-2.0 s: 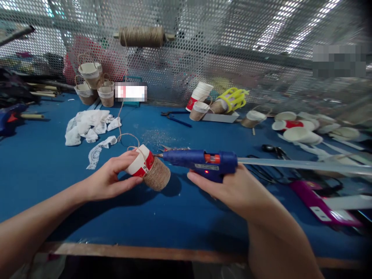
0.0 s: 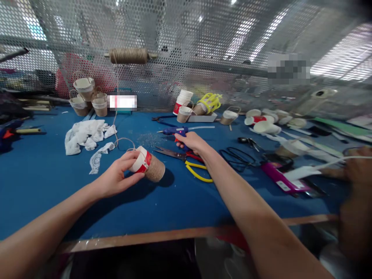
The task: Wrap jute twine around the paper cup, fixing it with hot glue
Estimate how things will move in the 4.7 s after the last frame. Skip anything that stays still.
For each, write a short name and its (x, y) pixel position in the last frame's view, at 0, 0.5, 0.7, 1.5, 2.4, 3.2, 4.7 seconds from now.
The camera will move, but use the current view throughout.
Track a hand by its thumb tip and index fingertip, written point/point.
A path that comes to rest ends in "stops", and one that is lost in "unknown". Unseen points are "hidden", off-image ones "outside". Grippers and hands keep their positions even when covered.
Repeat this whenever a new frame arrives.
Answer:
red and white paper cup partly wrapped in twine: (148, 164) (150, 171) (152, 171) (153, 172) (153, 174) (153, 174) (147, 172)
strand of jute twine: (124, 139) (126, 141) (127, 139) (136, 139) (136, 139) (136, 140) (128, 142)
left hand: (143, 172)/(146, 172) (145, 178)/(149, 175) (145, 177)/(149, 175) (147, 178)/(151, 173) (147, 181)/(151, 179) (146, 183)/(150, 182) (151, 182)/(149, 177)
right hand: (175, 136)/(175, 137) (138, 152)/(144, 156) (141, 153)/(146, 155) (161, 152)/(165, 157) (158, 154)/(162, 158) (156, 155)/(159, 161) (153, 161)/(157, 166)

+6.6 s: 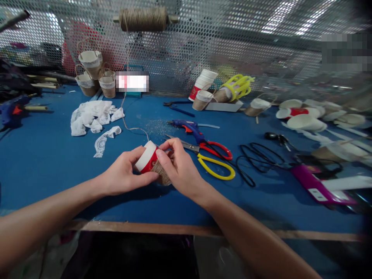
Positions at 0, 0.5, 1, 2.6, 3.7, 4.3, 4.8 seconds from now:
red and white paper cup partly wrapped in twine: (152, 162) (151, 158) (149, 159) (152, 153) stops
blue hot glue gun: (189, 128) (189, 128) (189, 128) hidden (197, 160) (202, 157) (202, 157)
strand of jute twine: (134, 129) (134, 128) (135, 120) stops
left hand: (158, 174)/(155, 166) (156, 168)/(157, 166) (155, 166)/(154, 164) (151, 158)/(156, 152) (151, 158)/(157, 158) (150, 160)/(157, 159) (150, 162)/(155, 162)
right hand: (158, 152)/(161, 151) (158, 153)/(162, 148) (153, 155)/(141, 154) unknown

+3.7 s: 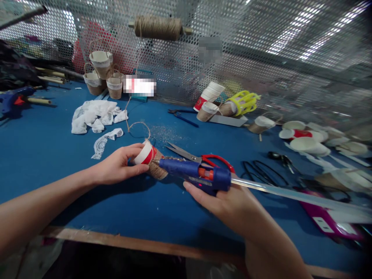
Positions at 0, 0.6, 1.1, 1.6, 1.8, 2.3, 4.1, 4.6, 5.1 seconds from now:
blue hot glue gun: (199, 173) (205, 170) (205, 170) (206, 171) (206, 172) (205, 173) (207, 174) (211, 168) (213, 168)
left hand: (151, 166)/(158, 166) (151, 168)/(157, 167) (150, 170)/(155, 171) (150, 171)/(155, 170) (150, 171)/(156, 170) (150, 170)/(156, 169) (150, 171)/(157, 169) (149, 174)/(154, 174) (148, 176)/(154, 175)

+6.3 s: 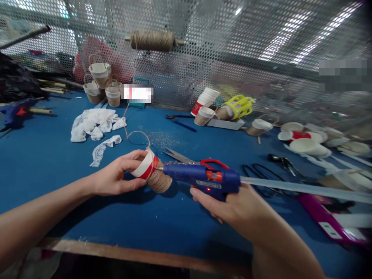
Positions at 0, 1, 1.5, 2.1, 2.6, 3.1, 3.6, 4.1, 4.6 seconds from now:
red and white paper cup partly wrapped in twine: (152, 172) (153, 173) (150, 170) (152, 171) (153, 171) (154, 170) (153, 175) (157, 181) (158, 185)
blue hot glue gun: (206, 178) (206, 170) (206, 170) (206, 171) (202, 146) (197, 145) (191, 143) stops
strand of jute twine: (137, 132) (137, 132) (137, 132) (137, 132) (137, 132) (137, 132) (134, 133) (151, 136) (153, 136)
left hand: (146, 182)/(155, 178) (146, 182)/(154, 180) (146, 179)/(156, 175) (146, 180)/(154, 178) (146, 181)/(149, 182) (146, 179)/(152, 178) (146, 184)/(154, 183) (150, 188)/(153, 189) (149, 193)/(152, 195)
right hand: (194, 189)/(193, 195) (191, 180)/(201, 193) unknown

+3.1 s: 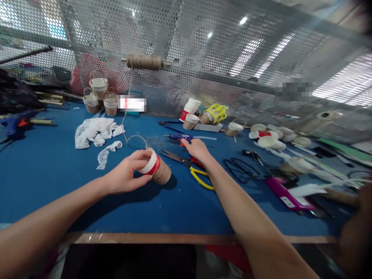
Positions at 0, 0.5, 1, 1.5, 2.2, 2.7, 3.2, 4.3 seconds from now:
red and white paper cup partly wrapped in twine: (156, 167) (156, 172) (160, 174) (162, 177) (162, 176) (161, 177) (162, 177) (155, 165)
strand of jute twine: (135, 136) (136, 138) (151, 139) (152, 140) (153, 140) (153, 140) (151, 140) (145, 142)
left hand: (151, 175)/(155, 174) (150, 179)/(156, 178) (156, 181)/(158, 181) (155, 184)/(158, 186) (156, 185)/(157, 186) (155, 185)/(158, 186) (155, 185)/(159, 186) (151, 173)/(155, 169)

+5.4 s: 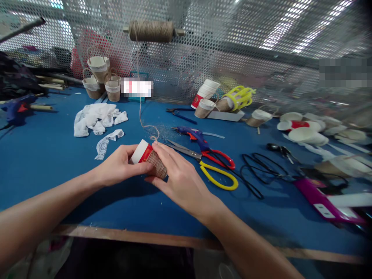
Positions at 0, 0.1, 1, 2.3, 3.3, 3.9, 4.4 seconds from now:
red and white paper cup partly wrapped in twine: (149, 158) (150, 158) (154, 170) (155, 171) (150, 157) (153, 161) (156, 166)
strand of jute twine: (148, 127) (149, 127) (150, 130) (151, 129) (141, 126) (137, 127) (140, 128)
left hand: (154, 167)/(151, 162) (154, 169)/(152, 162) (153, 180)/(155, 173) (155, 180)/(156, 174) (151, 161)/(154, 158) (153, 164)/(155, 164) (156, 167)/(156, 168)
right hand: (151, 175)/(150, 145) (151, 175)/(150, 144) (167, 157)/(165, 157) (165, 158)/(159, 157) (152, 171)/(147, 146) (160, 165)/(150, 144) (165, 155)/(155, 143)

